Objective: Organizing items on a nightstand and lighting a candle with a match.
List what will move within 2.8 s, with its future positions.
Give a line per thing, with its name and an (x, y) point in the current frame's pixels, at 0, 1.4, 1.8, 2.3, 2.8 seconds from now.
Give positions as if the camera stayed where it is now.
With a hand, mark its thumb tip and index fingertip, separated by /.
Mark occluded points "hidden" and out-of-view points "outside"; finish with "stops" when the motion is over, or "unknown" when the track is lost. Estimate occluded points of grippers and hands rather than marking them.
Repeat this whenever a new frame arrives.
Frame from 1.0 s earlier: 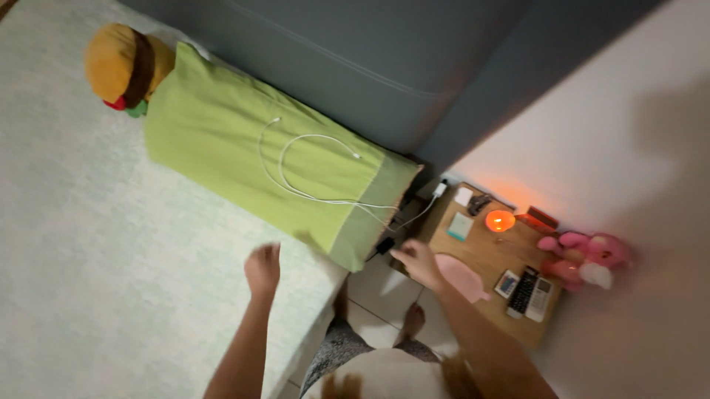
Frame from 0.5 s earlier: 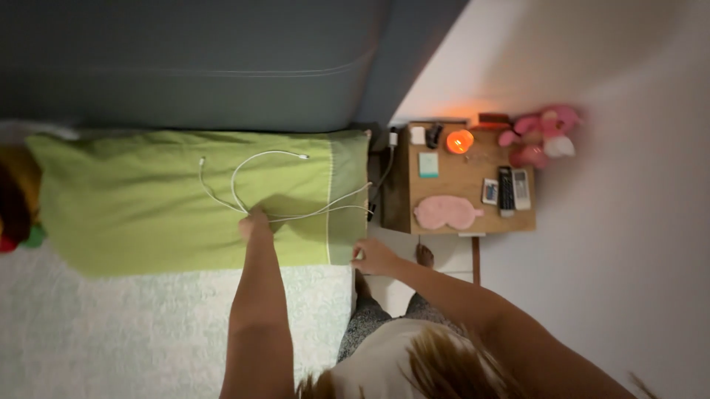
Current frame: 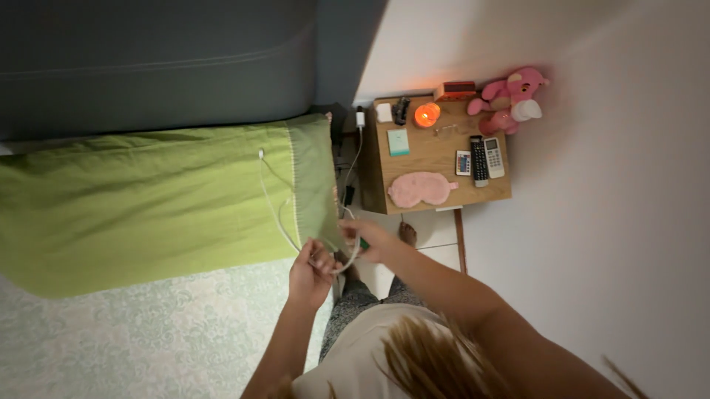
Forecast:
white charging cables: (331, 253) (442, 159) (455, 164) (433, 155) (430, 161)
left hand: (310, 240)/(317, 248) (437, 186)/(428, 179) (417, 183)/(422, 186) (399, 156)/(402, 158) (397, 179)/(385, 172)
right hand: (339, 221)/(341, 228) (476, 147)/(472, 143) (492, 151)/(488, 149) (456, 148)/(457, 151) (457, 153)/(465, 150)

